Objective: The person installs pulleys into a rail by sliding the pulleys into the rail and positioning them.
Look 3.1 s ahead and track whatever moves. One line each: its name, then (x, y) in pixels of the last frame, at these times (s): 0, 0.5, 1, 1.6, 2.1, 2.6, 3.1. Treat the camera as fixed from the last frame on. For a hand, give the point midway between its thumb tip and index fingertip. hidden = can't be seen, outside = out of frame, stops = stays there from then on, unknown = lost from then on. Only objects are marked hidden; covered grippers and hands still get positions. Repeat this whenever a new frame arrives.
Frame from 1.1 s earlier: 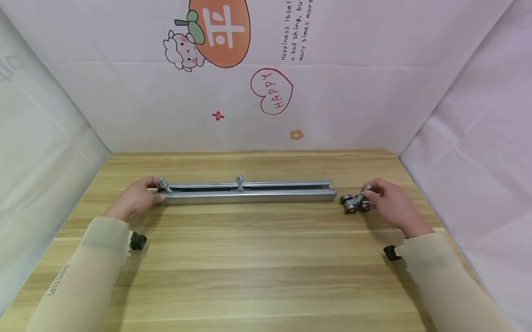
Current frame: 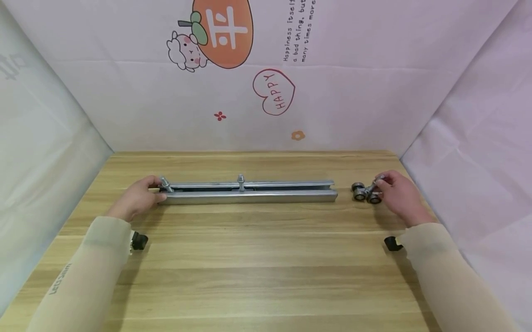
four-wheeled metal pulley with bolt: (367, 192) (354, 190) (345, 190) (335, 188) (326, 186) stops
right hand: (383, 179) (371, 177) (359, 177) (343, 178) (335, 178) (332, 178) (331, 178)

